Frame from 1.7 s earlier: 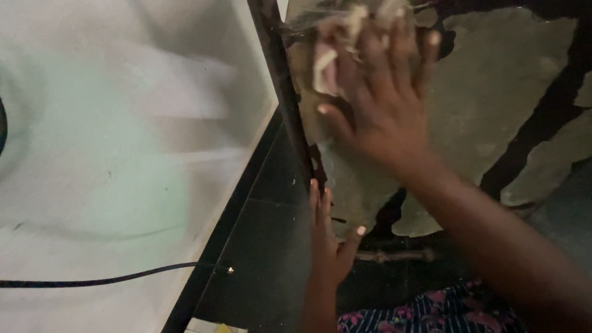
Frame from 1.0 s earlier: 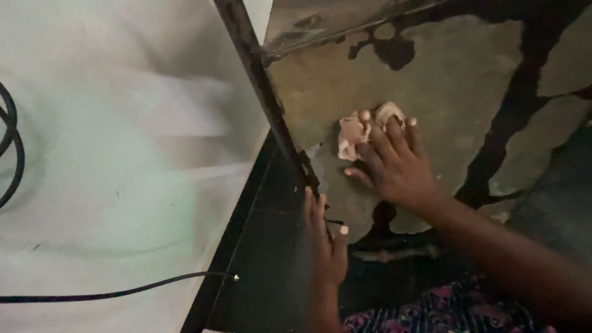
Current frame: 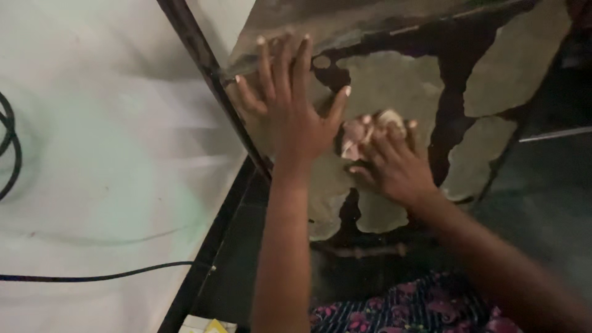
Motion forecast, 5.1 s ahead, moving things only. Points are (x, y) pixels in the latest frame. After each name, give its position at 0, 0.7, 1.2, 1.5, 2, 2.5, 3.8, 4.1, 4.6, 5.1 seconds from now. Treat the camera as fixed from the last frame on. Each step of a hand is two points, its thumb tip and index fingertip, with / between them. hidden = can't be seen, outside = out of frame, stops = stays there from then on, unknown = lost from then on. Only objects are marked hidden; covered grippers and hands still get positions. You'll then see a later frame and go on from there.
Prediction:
pink and cream cleaning rag: (370, 132) (393, 62) (379, 58) (421, 39) (508, 17) (493, 15) (478, 87) (448, 141) (492, 117) (533, 52)
left hand: (346, 88)/(304, 44) (349, 76)/(307, 43) (336, 77)/(302, 44) (339, 69)/(303, 45) (343, 66)/(303, 45) (343, 66)/(304, 43) (335, 65)/(300, 39) stops
right hand: (354, 165)/(359, 126) (360, 109)/(381, 57) (354, 106)/(366, 56) (379, 89)/(412, 31) (444, 61)/outside (430, 56)/outside (413, 128)/(478, 83) (399, 173)/(441, 132) (432, 151)/(487, 109) (481, 102)/(551, 57)

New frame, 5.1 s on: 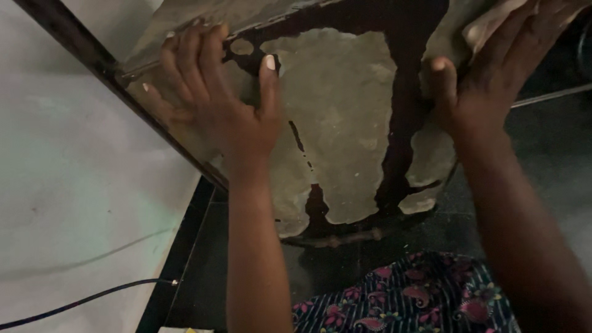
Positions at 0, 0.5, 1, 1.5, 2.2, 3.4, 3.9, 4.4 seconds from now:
pink and cream cleaning rag: (495, 20) (466, 108) (478, 149) (471, 150) (433, 167) (430, 167) (458, 158) (482, 147)
left hand: (268, 58)/(223, 28) (264, 62)/(219, 33) (306, 74)/(246, 41) (445, 133)/(425, 105) (427, 135)/(413, 112) (422, 152)/(395, 128) (427, 155)/(399, 131) (448, 149)/(403, 131)
right hand: (444, 80)/(514, 25) (408, 143)/(473, 101) (422, 170)/(474, 141) (433, 171)/(475, 142) (400, 196)/(420, 163) (394, 192)/(411, 163) (424, 170)/(459, 152) (436, 170)/(478, 147)

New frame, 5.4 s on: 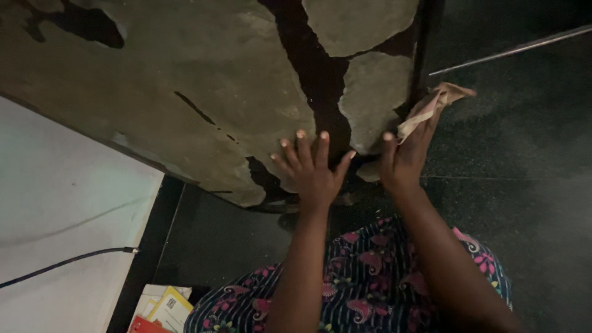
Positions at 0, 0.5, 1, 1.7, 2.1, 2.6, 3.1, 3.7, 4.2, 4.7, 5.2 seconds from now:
pink and cream cleaning rag: (433, 105) (432, 105) (431, 104) (431, 98) (432, 103) (438, 98) (425, 121) (420, 122) (400, 131) (373, 141) (339, 171)
left hand: (354, 153)/(323, 131) (359, 156)/(321, 133) (371, 156)/(323, 133) (378, 158)/(322, 136) (373, 156)/(323, 137) (374, 157)/(321, 134) (377, 158)/(325, 135) (374, 156)/(322, 134) (366, 161)/(324, 138) (337, 181)/(317, 161) (348, 190)/(336, 164)
right hand: (385, 133)/(426, 106) (389, 132)/(428, 103) (394, 131)/(428, 98) (407, 128)/(420, 95) (403, 132)/(423, 98) (411, 130)/(434, 94) (384, 145)/(422, 116) (381, 156)/(405, 118) (361, 167)/(404, 129) (367, 162)/(365, 153) (349, 177)/(350, 168)

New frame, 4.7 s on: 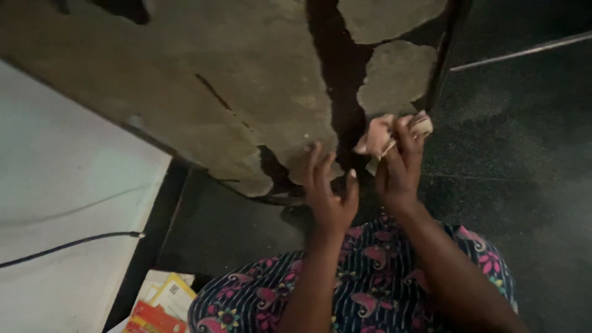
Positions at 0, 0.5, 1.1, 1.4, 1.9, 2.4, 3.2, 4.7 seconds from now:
pink and cream cleaning rag: (393, 132) (356, 162) (262, 30) outside (380, 60) (239, 115) (238, 168) (263, 151)
left hand: (353, 172)/(333, 152) (365, 182)/(354, 155) (321, 53)/(268, 8) outside (425, 79)/(428, 30) (299, 115)/(248, 90) (231, 182)/(222, 167) (230, 185)/(199, 166)
right hand: (385, 154)/(385, 144) (365, 169)/(367, 159) (380, 159)/(408, 129) (379, 155)/(403, 125) (380, 152)/(395, 129) (372, 153)/(386, 128) (340, 187)/(344, 168) (268, 147)/(275, 132)

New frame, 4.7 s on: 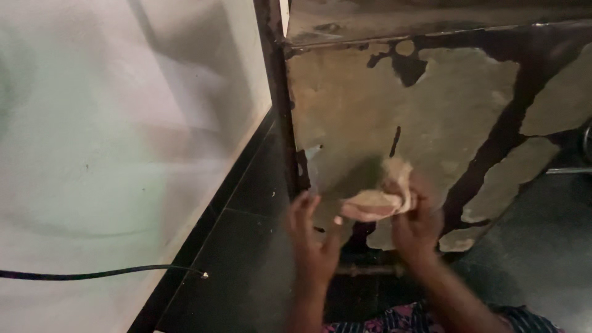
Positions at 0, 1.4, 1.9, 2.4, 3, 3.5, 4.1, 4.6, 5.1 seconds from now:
pink and cream cleaning rag: (384, 196) (296, 86) (286, 106) (299, 117) (291, 143) (326, 68) (312, 139) (333, 124) (492, 57)
left hand: (340, 221)/(315, 198) (345, 225)/(310, 192) (342, 222)/(306, 191) (343, 221)/(307, 192) (342, 223)/(308, 193) (342, 221)/(308, 194) (345, 222)/(309, 192) (360, 152)/(333, 102) (435, 36)/(419, 15)
right hand: (392, 194)/(402, 183) (313, 97)/(305, 55) (287, 154)/(288, 103) (317, 108)/(313, 105) (302, 157)/(297, 149) (327, 102)/(319, 86) (328, 175)/(315, 146) (347, 164)/(334, 134) (456, 95)/(478, 60)

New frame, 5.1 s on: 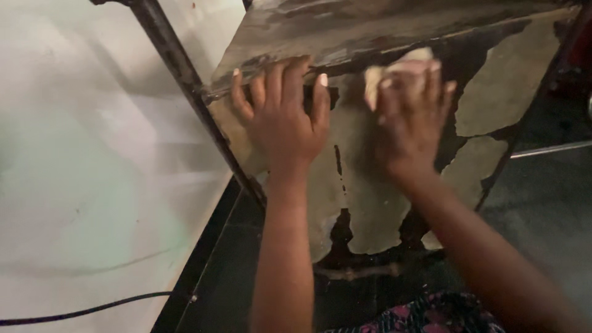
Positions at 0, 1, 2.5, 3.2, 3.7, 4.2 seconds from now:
pink and cream cleaning rag: (400, 74) (492, 53) (405, 82) (501, 88) (431, 160) (411, 103)
left hand: (319, 76)/(306, 57) (315, 80)/(307, 66) (311, 83)/(302, 64) (313, 87)/(305, 68) (307, 86)/(300, 69) (305, 92)/(301, 66)
right hand: (380, 112)/(386, 80) (446, 75)/(510, 39) (370, 138)/(399, 81) (435, 128)/(489, 89) (388, 183)/(411, 161) (368, 147)/(395, 106)

